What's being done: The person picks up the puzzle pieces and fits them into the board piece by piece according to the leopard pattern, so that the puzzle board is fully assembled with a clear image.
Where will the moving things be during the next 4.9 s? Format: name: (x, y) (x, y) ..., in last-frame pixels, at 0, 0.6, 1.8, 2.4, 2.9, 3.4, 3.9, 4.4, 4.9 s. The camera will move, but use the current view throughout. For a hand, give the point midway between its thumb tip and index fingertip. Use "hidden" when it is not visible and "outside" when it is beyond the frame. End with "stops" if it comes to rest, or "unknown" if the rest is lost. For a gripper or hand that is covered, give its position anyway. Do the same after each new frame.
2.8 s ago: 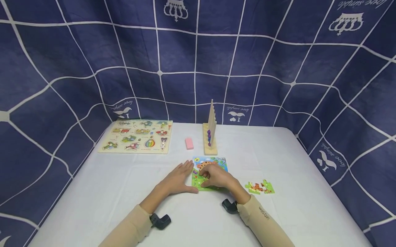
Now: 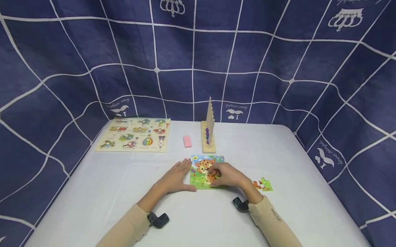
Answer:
puzzle piece with orange leopard body: (256, 185) hidden (253, 185) (253, 186) (250, 185) (245, 183) (232, 180) (213, 179) (209, 180)
right hand: (208, 182) (234, 183) (256, 191) (255, 192) (254, 191) (249, 188) (233, 184) (215, 183) (210, 183)

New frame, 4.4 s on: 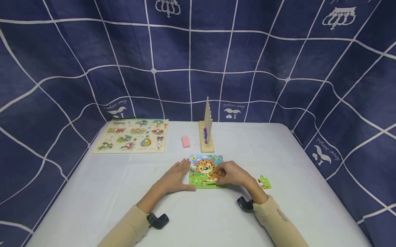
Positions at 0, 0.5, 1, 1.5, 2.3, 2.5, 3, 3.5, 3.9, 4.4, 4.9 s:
right hand: (214, 182) (209, 183) (210, 183) (209, 183) (208, 183) (208, 183) (209, 184) (209, 185) (209, 185) (214, 185) (230, 183)

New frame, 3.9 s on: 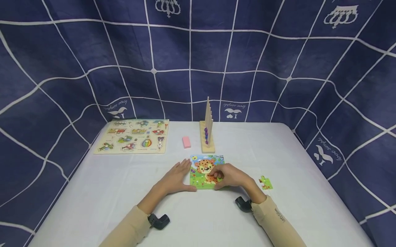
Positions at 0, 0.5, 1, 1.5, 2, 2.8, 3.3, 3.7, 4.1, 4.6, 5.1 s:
green corner puzzle piece with orange patch: (266, 183) (266, 183) (266, 182) (266, 182) (266, 181) (267, 183) (266, 183) (264, 181) (257, 180) (240, 178) (225, 178)
right hand: (210, 185) (215, 185) (231, 183) (252, 182) (264, 185) (267, 188) (266, 187) (263, 186) (257, 184) (240, 181) (225, 181)

